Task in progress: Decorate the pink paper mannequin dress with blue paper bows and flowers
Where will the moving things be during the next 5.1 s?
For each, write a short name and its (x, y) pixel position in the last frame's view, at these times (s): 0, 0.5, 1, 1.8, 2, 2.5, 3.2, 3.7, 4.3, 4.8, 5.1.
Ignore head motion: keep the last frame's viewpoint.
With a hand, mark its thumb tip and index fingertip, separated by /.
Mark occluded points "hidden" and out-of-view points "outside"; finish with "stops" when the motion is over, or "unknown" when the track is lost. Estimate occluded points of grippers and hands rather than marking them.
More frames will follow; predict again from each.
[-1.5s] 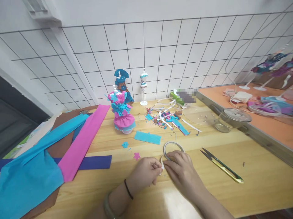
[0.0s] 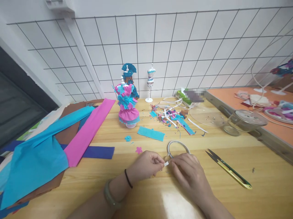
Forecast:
black and yellow thread snips: (229, 169) (229, 169) (229, 169) (229, 169) (229, 169) (208, 170) (178, 172) (177, 170) (178, 170) (203, 166) (219, 163)
left hand: (165, 166)/(165, 167) (160, 160)/(163, 154) (165, 166)/(165, 147) (167, 167)/(163, 141) (167, 166)/(161, 139) (167, 167)/(162, 139) (167, 167)/(163, 139) (167, 169)/(163, 139) (167, 169)/(164, 140) (162, 165)/(163, 138) (160, 156)/(156, 133)
right hand: (174, 165)/(171, 164) (175, 166)/(168, 165) (174, 167)/(167, 166) (174, 164)/(167, 158) (183, 162)/(177, 154) unknown

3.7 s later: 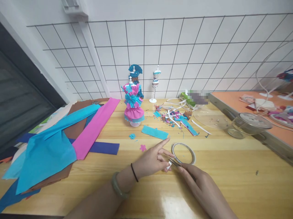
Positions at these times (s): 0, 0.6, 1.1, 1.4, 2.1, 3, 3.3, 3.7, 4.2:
black and yellow thread snips: (181, 166) (181, 166) (206, 164) (222, 163) (211, 159) stops
left hand: (170, 166)/(167, 138) (171, 166)/(168, 139) (166, 162)/(167, 136) (164, 153)/(161, 131) (158, 149)/(155, 128) (155, 140)/(153, 130) (154, 139)/(153, 131) (150, 136)/(152, 130) (149, 136)/(153, 132)
right hand: (180, 169)/(177, 170) (181, 169)/(177, 171) (200, 171)/(197, 166) (219, 165)/(219, 162) (166, 144)/(163, 140) (165, 142)/(160, 141) (164, 142)/(160, 141) (165, 141)/(158, 135) (166, 142)/(160, 140)

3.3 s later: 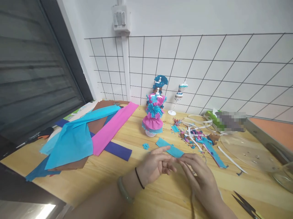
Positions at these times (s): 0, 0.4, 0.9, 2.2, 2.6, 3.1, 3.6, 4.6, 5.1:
left hand: (172, 158)/(171, 147) (168, 153)/(170, 146) (166, 152)/(170, 148) (176, 163)/(182, 160) (172, 156)/(178, 155) (177, 159)/(181, 161) (180, 164)/(184, 158) (179, 162)/(182, 158) (178, 162)/(180, 158)
right hand: (184, 165)/(179, 162) (185, 164)/(177, 154) (185, 165)/(178, 161) (188, 165)/(175, 155) (187, 167)/(174, 157) (183, 166)/(175, 156) (182, 162)/(175, 152) (181, 162)/(173, 152) (182, 159)/(176, 153)

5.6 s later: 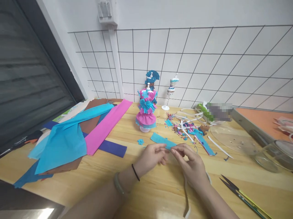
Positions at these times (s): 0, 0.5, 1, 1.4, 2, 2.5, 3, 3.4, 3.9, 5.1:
left hand: (168, 153)/(168, 147) (152, 131)/(149, 131) (152, 130)/(150, 130) (151, 130)/(152, 128) (152, 130)/(154, 127) (150, 130)/(152, 128) (152, 129)/(153, 129) (151, 129)/(153, 129) (152, 129)/(152, 130) (149, 130)/(149, 129)
right hand: (174, 151)/(172, 152) (167, 145)/(170, 144) (158, 126)/(160, 126) (157, 130)/(158, 125) (154, 135)/(152, 125) (158, 131)/(157, 120) (155, 134)/(151, 120) (157, 131)/(156, 120) (155, 130)/(157, 119) (157, 128)/(159, 121)

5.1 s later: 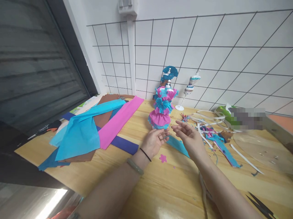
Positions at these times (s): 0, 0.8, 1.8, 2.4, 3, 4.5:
small pink paper flower: (163, 158) (163, 158) (163, 158) (163, 158) (163, 158) (168, 128)
right hand: (174, 129)/(175, 122) (179, 105)/(182, 100) (169, 123)/(167, 127) (168, 125)/(167, 126) (169, 150)/(171, 139) (171, 126)/(180, 114)

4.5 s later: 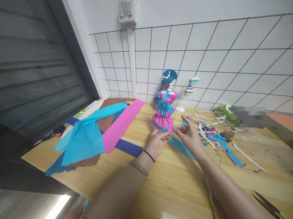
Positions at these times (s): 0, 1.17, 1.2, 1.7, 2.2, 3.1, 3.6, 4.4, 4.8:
right hand: (173, 128)/(182, 115) (170, 129)/(177, 116) (171, 129)/(177, 116) (170, 128)/(177, 116) (178, 125)/(181, 117) (171, 131)/(170, 130) (170, 130)/(172, 130) (183, 95)/(183, 91) (169, 87)/(167, 88)

